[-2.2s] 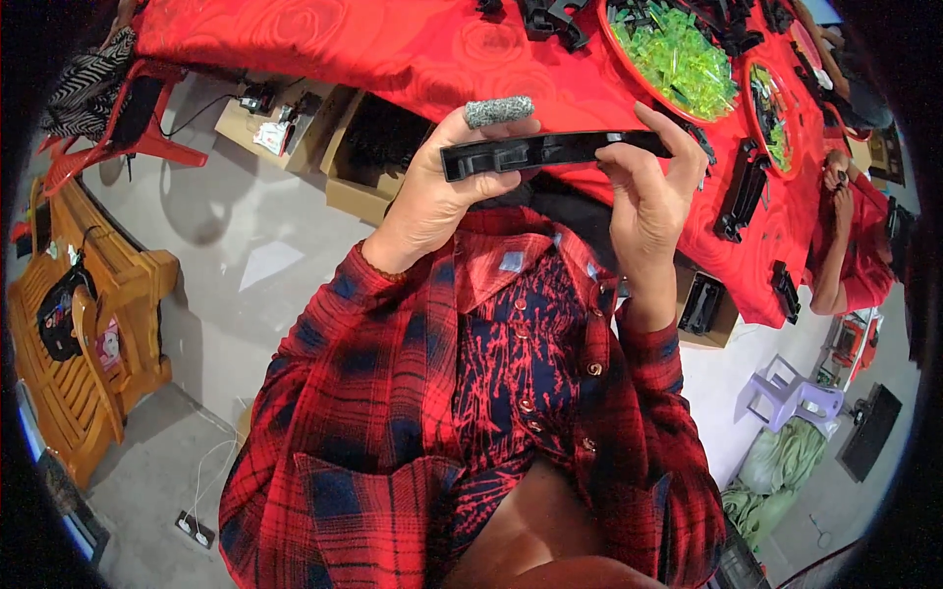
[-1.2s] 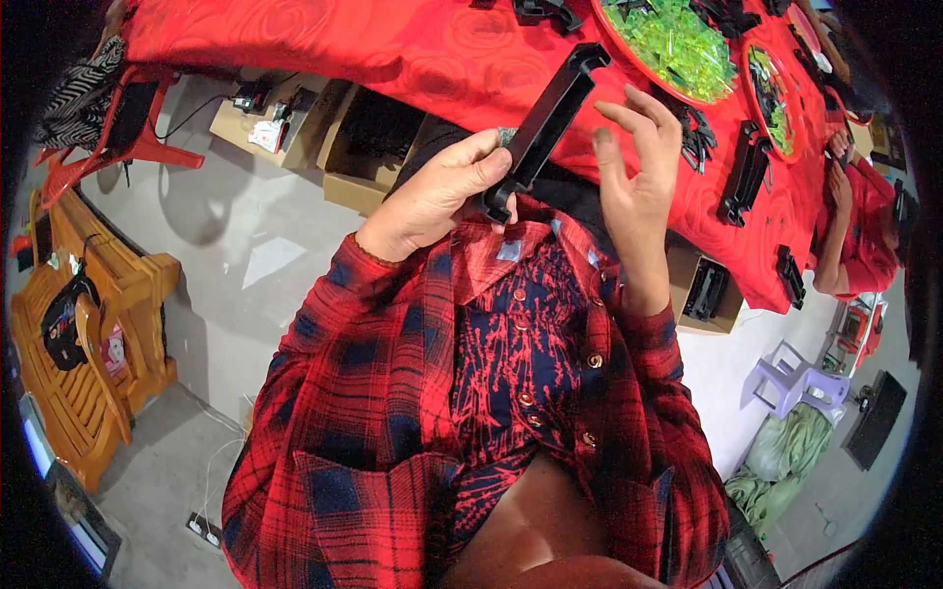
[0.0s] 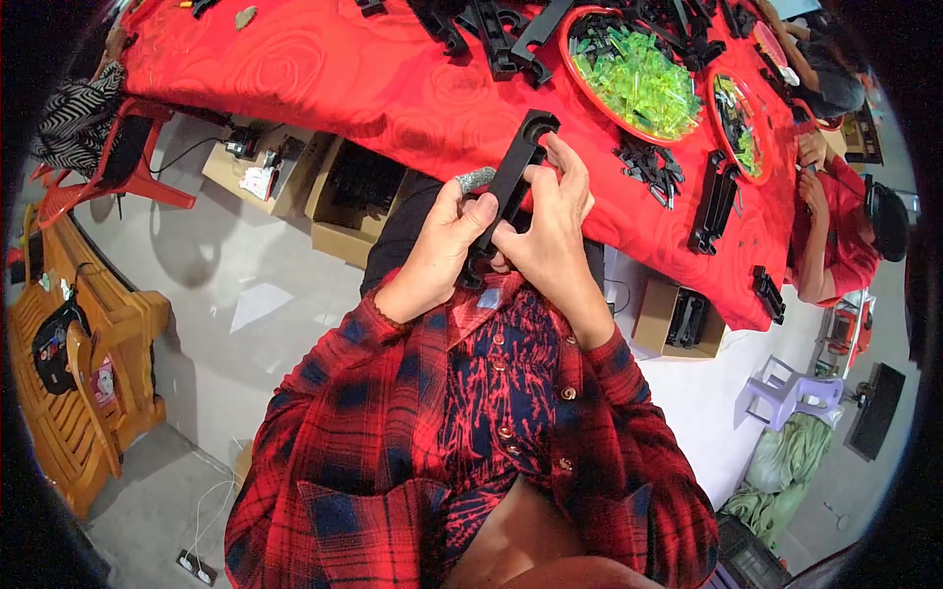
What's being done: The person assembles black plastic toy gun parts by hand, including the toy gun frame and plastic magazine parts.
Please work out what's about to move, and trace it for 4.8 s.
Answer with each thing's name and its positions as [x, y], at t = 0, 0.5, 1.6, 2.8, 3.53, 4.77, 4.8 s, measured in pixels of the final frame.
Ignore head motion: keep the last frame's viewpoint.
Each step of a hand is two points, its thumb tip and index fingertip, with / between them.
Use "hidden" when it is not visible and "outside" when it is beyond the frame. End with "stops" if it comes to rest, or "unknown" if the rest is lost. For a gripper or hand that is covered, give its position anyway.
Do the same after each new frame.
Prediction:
long black plastic toy gun part: [505, 188] [509, 189] [518, 188] [504, 145] [503, 176] [502, 189] [500, 190]
left hand: [488, 193]/[499, 181] [489, 195]/[497, 181] [496, 198]/[497, 180] [488, 162]/[516, 149] [483, 165]/[515, 157] [499, 180]/[513, 183] [499, 183]/[512, 187]
right hand: [503, 217]/[526, 173] [504, 217]/[529, 175] [509, 219]/[535, 176] [520, 208]/[526, 197] [512, 213]/[525, 156] [552, 187]/[562, 149] [570, 174]/[577, 139]

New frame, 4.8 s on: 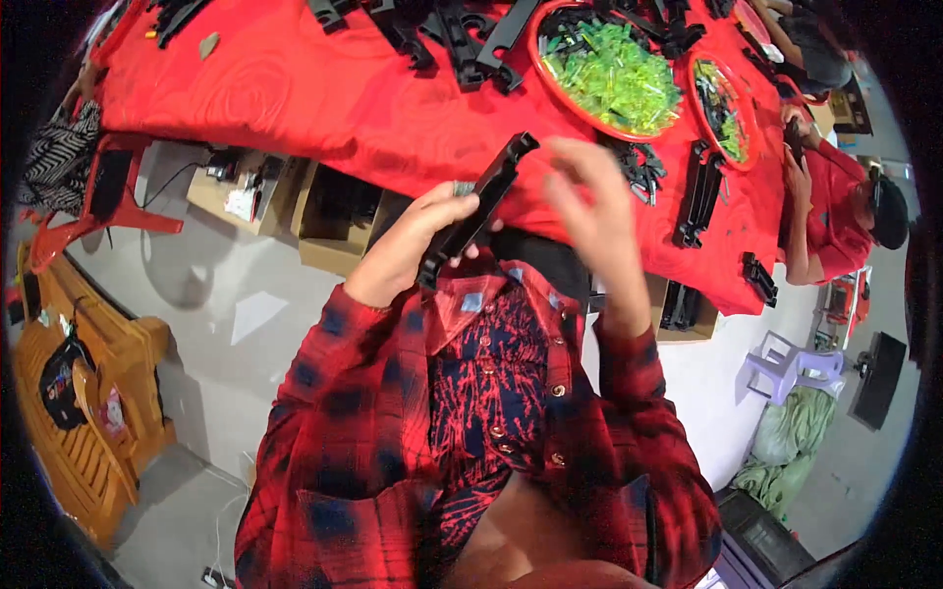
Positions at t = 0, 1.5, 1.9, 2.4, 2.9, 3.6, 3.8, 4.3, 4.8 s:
long black plastic toy gun part: [477, 206] [491, 150] [487, 154] [488, 155] [488, 157] [479, 166] [477, 165] [464, 175] [475, 171]
small translucent green plastic piece: hidden [506, 139] [499, 138] [500, 138] [496, 140] [501, 136] [500, 135] [469, 165] [488, 147]
left hand: [475, 200]/[490, 201] [474, 168]/[463, 142] [473, 167]/[459, 138] [475, 166]/[461, 133] [475, 166]/[458, 134] [452, 172]/[445, 159] stops
right hand: [547, 186]/[553, 149] [517, 141]/[515, 130] [514, 130]/[505, 127] [512, 131]/[503, 126] [513, 132]/[498, 129] [509, 130]/[499, 123] [513, 131]/[503, 121] [477, 159]/[475, 150] [504, 147]/[504, 137]

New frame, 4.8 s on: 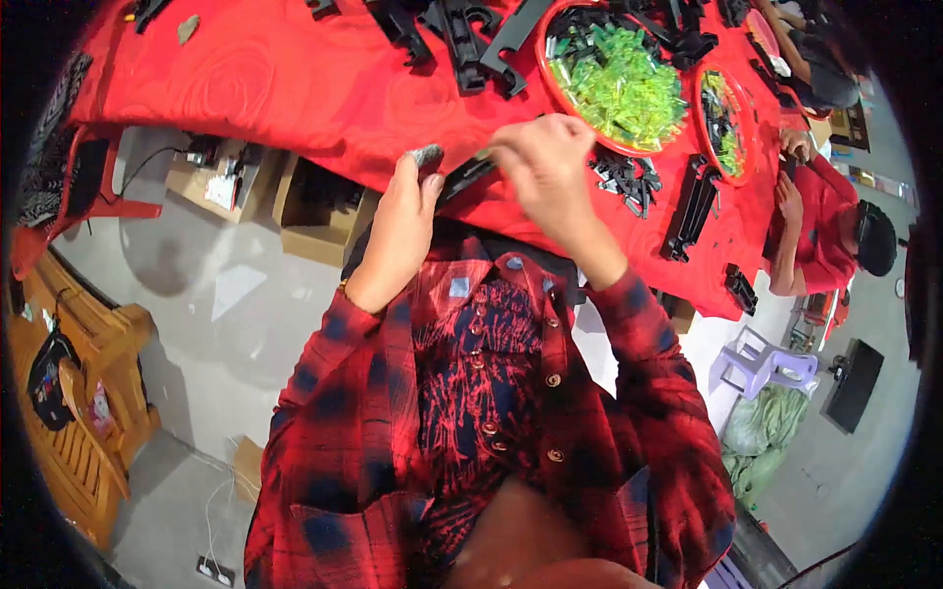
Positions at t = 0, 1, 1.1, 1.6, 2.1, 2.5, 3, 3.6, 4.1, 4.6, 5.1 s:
long black plastic toy gun part: [466, 174] [504, 215] [503, 221] [500, 229] [483, 216] [488, 209] [537, 280] [501, 161] [491, 104] [506, 97] [498, 117]
left hand: [437, 177]/[428, 158] [455, 219]/[490, 235] [454, 224]/[490, 249] [462, 239]/[486, 242] [463, 234]/[474, 218] [461, 235]/[472, 216] [504, 273]/[519, 205] [481, 201]/[466, 139] [450, 106]/[501, 100] [465, 106]/[497, 109] [477, 132]/[489, 119]
right hand: [498, 154]/[499, 145] [553, 127]/[557, 117] [548, 132]/[551, 121] [567, 168]/[577, 142] [487, 241]/[509, 188] [486, 237]/[505, 200] [523, 258]/[502, 231] [557, 209]/[511, 205] [562, 150]/[556, 119] [535, 139]/[546, 88] [499, 154]/[517, 103]

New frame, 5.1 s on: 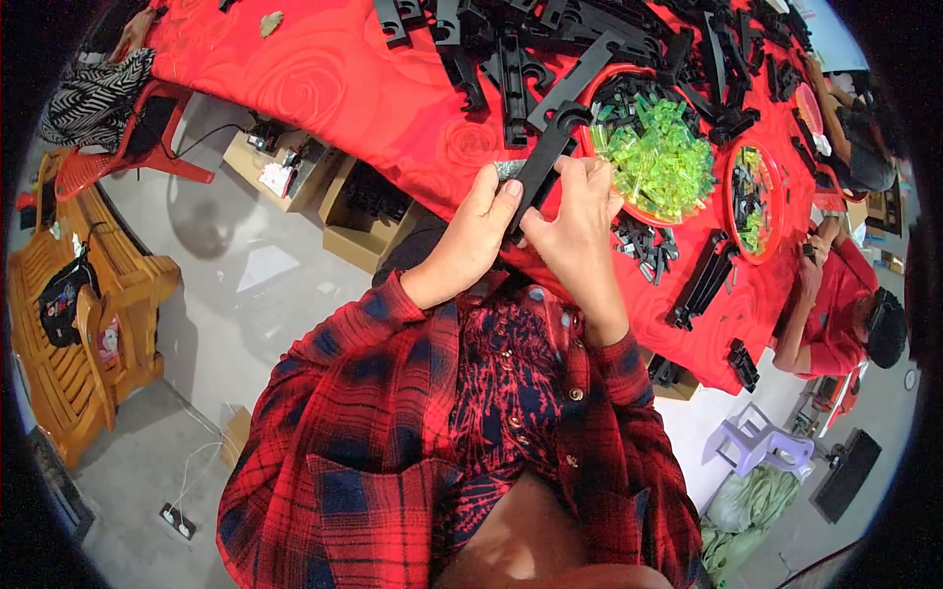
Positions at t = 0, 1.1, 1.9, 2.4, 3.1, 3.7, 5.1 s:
long black plastic toy gun part: [536, 174] [517, 203] [520, 197] [525, 208] [574, 228] [518, 202] [519, 234]
left hand: [516, 184]/[529, 173] [492, 187]/[514, 193] [501, 193]/[518, 197] [505, 204]/[514, 199] [541, 245]/[548, 190] [491, 181]/[522, 193] [504, 219]/[539, 232]
right hand: [531, 207]/[555, 164] [544, 218]/[552, 182] [528, 221]/[546, 184] [516, 232]/[545, 196] [593, 227]/[562, 212] [532, 215]/[542, 180] [600, 191]/[620, 162]

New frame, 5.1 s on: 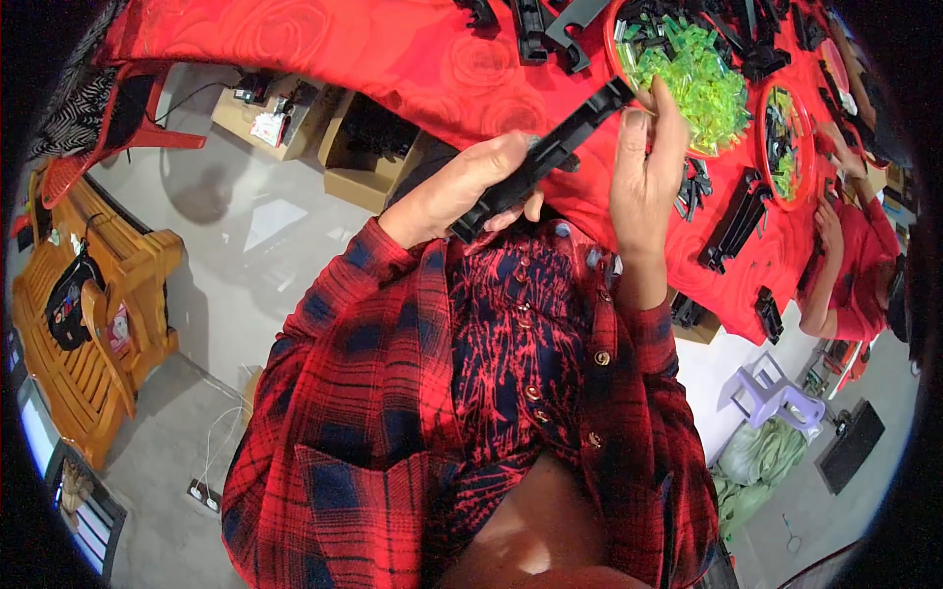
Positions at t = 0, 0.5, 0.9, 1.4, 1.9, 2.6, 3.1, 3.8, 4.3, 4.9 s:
long black plastic toy gun part: [542, 158] [554, 156] [556, 159] [555, 165] [552, 173] [542, 158] [544, 151] [520, 164] [334, 185] hidden
left hand: [526, 140]/[565, 157] [542, 165]/[555, 172] [548, 162]/[559, 172] [548, 169]/[555, 174] [531, 144]/[566, 166] [528, 144]/[545, 158] [527, 157]/[545, 153] [501, 159]/[517, 149] [339, 186]/[350, 195] [419, 136]/[404, 123]
right hand: [636, 111]/[655, 82] [613, 100]/[604, 79] [613, 102]/[602, 77] [605, 122]/[606, 95] [627, 104]/[609, 89] [541, 182]/[573, 131] [538, 185]/[564, 138] [520, 190]/[541, 142] [577, 130]/[569, 115] [589, 136]/[581, 123]

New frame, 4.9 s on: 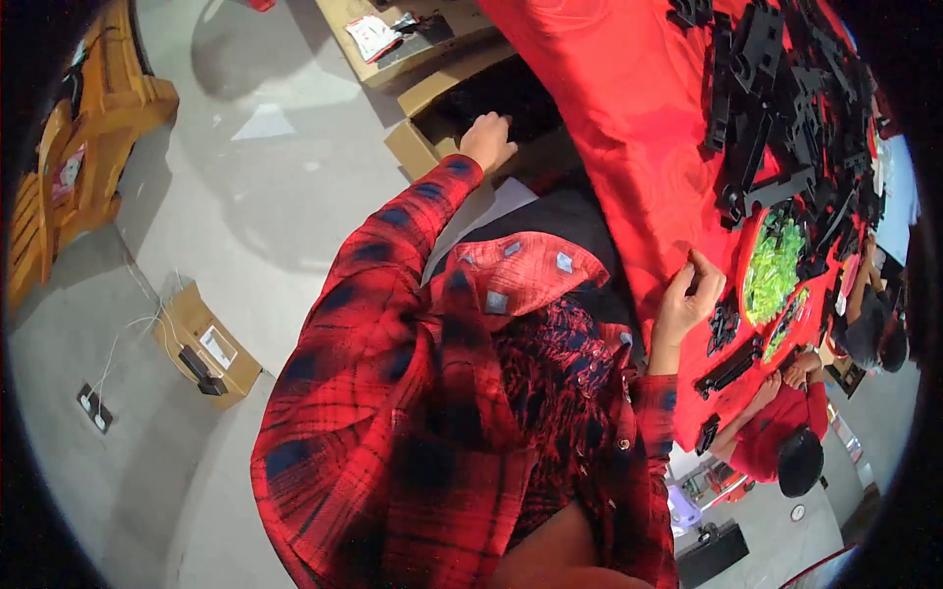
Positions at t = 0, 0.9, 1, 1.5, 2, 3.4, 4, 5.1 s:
long black plastic toy gun part: [741, 165] [741, 165] [741, 165] [741, 165] [741, 165] [741, 165] [741, 165] [750, 184]
left hand: [513, 146]/[504, 124] [493, 110]/[487, 98] [498, 96]/[496, 90] [511, 82]/[507, 75] [417, 147]/[417, 134] [427, 132]/[433, 119] [678, 127]/[693, 101] [733, 208]/[753, 166]
right hand: [691, 267]/[693, 255] [693, 269]/[697, 257] [695, 271]/[701, 258] [696, 270]/[703, 259] [694, 269]/[699, 257] [687, 265]/[691, 252] [667, 263]/[678, 250] [673, 262]/[685, 251]

